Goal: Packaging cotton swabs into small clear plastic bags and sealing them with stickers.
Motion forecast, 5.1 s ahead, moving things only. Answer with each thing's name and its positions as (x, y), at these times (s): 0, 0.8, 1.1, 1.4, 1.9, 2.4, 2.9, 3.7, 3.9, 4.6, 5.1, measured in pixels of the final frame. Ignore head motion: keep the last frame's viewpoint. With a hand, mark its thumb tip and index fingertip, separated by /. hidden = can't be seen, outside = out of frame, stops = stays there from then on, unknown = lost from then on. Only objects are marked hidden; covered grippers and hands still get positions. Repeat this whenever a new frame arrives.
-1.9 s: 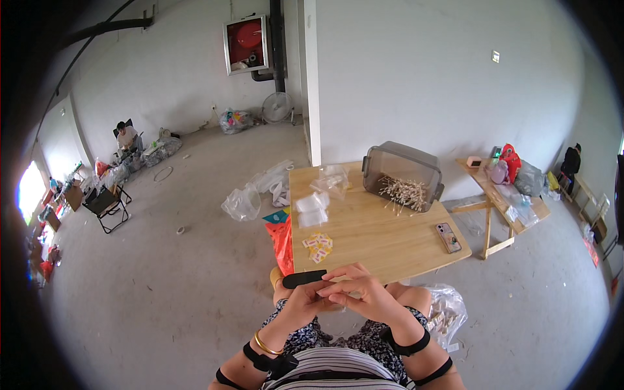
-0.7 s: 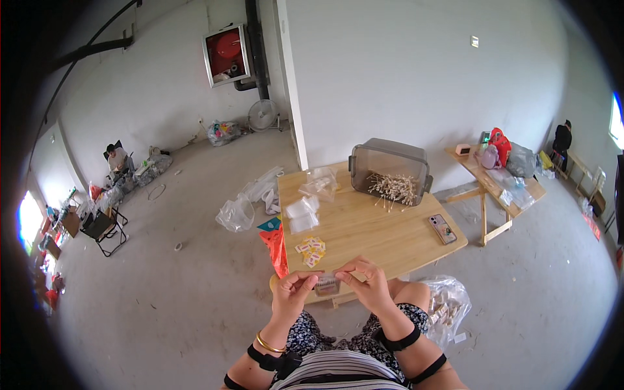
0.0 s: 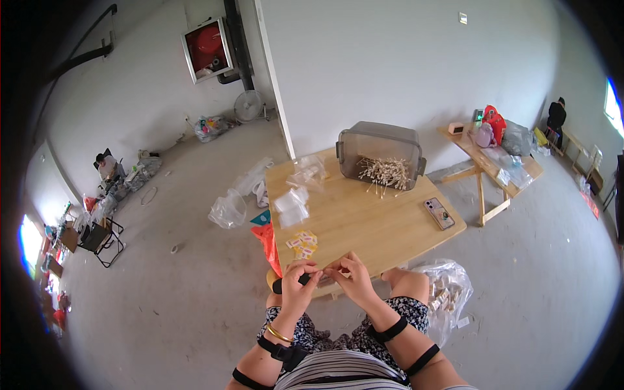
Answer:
small clear bag filled with cotton swabs: (325, 279) (331, 288) (328, 285) (330, 282) (339, 269) (355, 284) (363, 302) (336, 278) (340, 287) (354, 300) (454, 279)
left hand: (321, 274)/(317, 272) (331, 281)/(322, 283) (328, 278)/(323, 280) (330, 276)/(327, 278) (331, 277)/(335, 273) (358, 294)/(352, 280) (374, 312)/(376, 295) (332, 282)/(320, 254) (334, 287)/(329, 265) (358, 300)/(358, 293) (337, 288)/(341, 295)
right hand: (327, 272)/(327, 269) (332, 281)/(341, 284) (330, 279)/(340, 280) (332, 279)/(337, 273) (355, 260)/(353, 263) (359, 292)/(357, 274) (367, 305)/(361, 288) (349, 279)/(341, 281) (353, 276)/(349, 284) (367, 286)/(360, 295) (465, 279)/(454, 289)

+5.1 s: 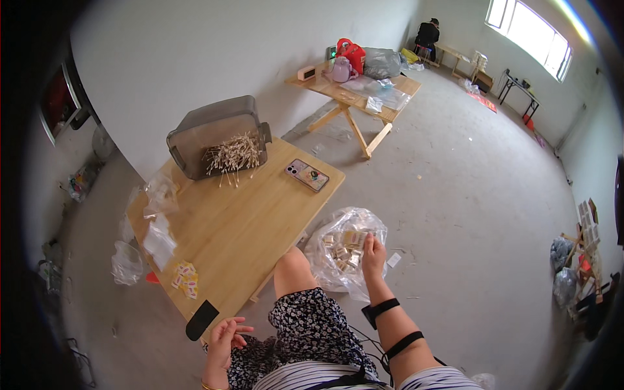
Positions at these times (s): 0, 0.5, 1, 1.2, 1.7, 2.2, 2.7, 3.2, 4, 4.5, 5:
small empty clear plastic bag: hidden hidden hidden hidden (169, 260) (171, 263) (201, 313) (201, 319) (182, 322) (193, 339) (184, 345)
left hand: (232, 319)/(243, 320) (229, 314)/(235, 311) (172, 263)/(171, 265) (165, 255)/(158, 255) (165, 251)/(158, 253) (172, 256)/(165, 255) (199, 307)/(200, 308) (193, 326)/(188, 323) (200, 340)/(172, 323) (219, 348)/(177, 318) (205, 351)/(183, 338)
right hand: (367, 235)/(361, 249) (335, 260)/(339, 263) (227, 274)/(230, 275) (220, 282)/(224, 282) (221, 288)/(221, 287) (222, 289)/(222, 287) (208, 293)/(208, 294) (215, 318)/(219, 315) (197, 324)/(207, 319) (207, 330)/(213, 328) (220, 328)/(226, 328)

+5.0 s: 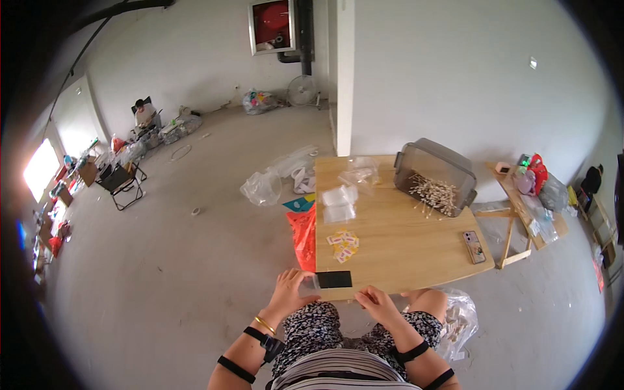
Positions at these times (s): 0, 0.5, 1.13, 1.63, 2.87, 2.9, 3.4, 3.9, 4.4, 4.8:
bunch of loose cotton swabs: (435, 196) (435, 196) (435, 196) (435, 196) (431, 200) (431, 202) (423, 222) (422, 223) (421, 224) (420, 228)
left hand: (318, 300)/(313, 278) (302, 296)/(297, 280) (331, 296)/(330, 272) (373, 283)/(371, 266) (372, 283)/(373, 260) (372, 282)/(373, 260) (373, 280)/(372, 259) (373, 278)/(373, 258) stops
right hand: (355, 296)/(355, 299) (374, 308)/(373, 310) (363, 311)/(362, 313) (391, 284)/(388, 287) (432, 206)/(431, 201) (431, 208)/(430, 202) (411, 239)/(411, 230) (411, 255)/(419, 238) (415, 231)/(414, 227) (397, 251)/(396, 243)

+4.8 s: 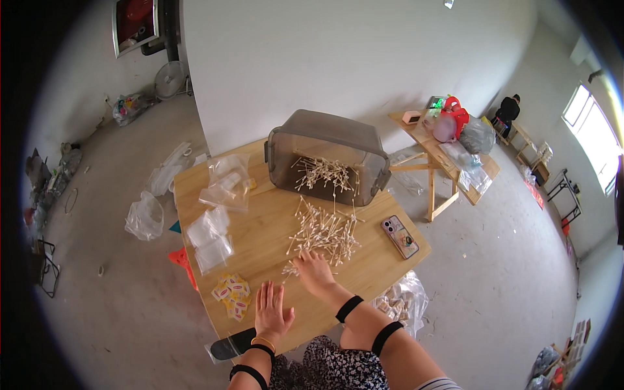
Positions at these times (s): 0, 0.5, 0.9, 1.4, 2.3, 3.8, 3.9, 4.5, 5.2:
left hand: (291, 310)/(281, 286) (290, 309)/(279, 287) (288, 310)/(274, 291) (300, 290)/(278, 258) (294, 289)/(281, 264) (268, 313)/(258, 290) (276, 311)/(266, 284) (296, 289)/(296, 273) (288, 302)/(293, 294)
right hand: (303, 271)/(298, 260) (324, 292)/(328, 274) (307, 285)/(307, 280) (306, 277)/(308, 264) (298, 278)/(297, 272) (332, 283)/(330, 273) (331, 282)/(328, 272) (321, 276)/(314, 267) (316, 269)/(316, 264)

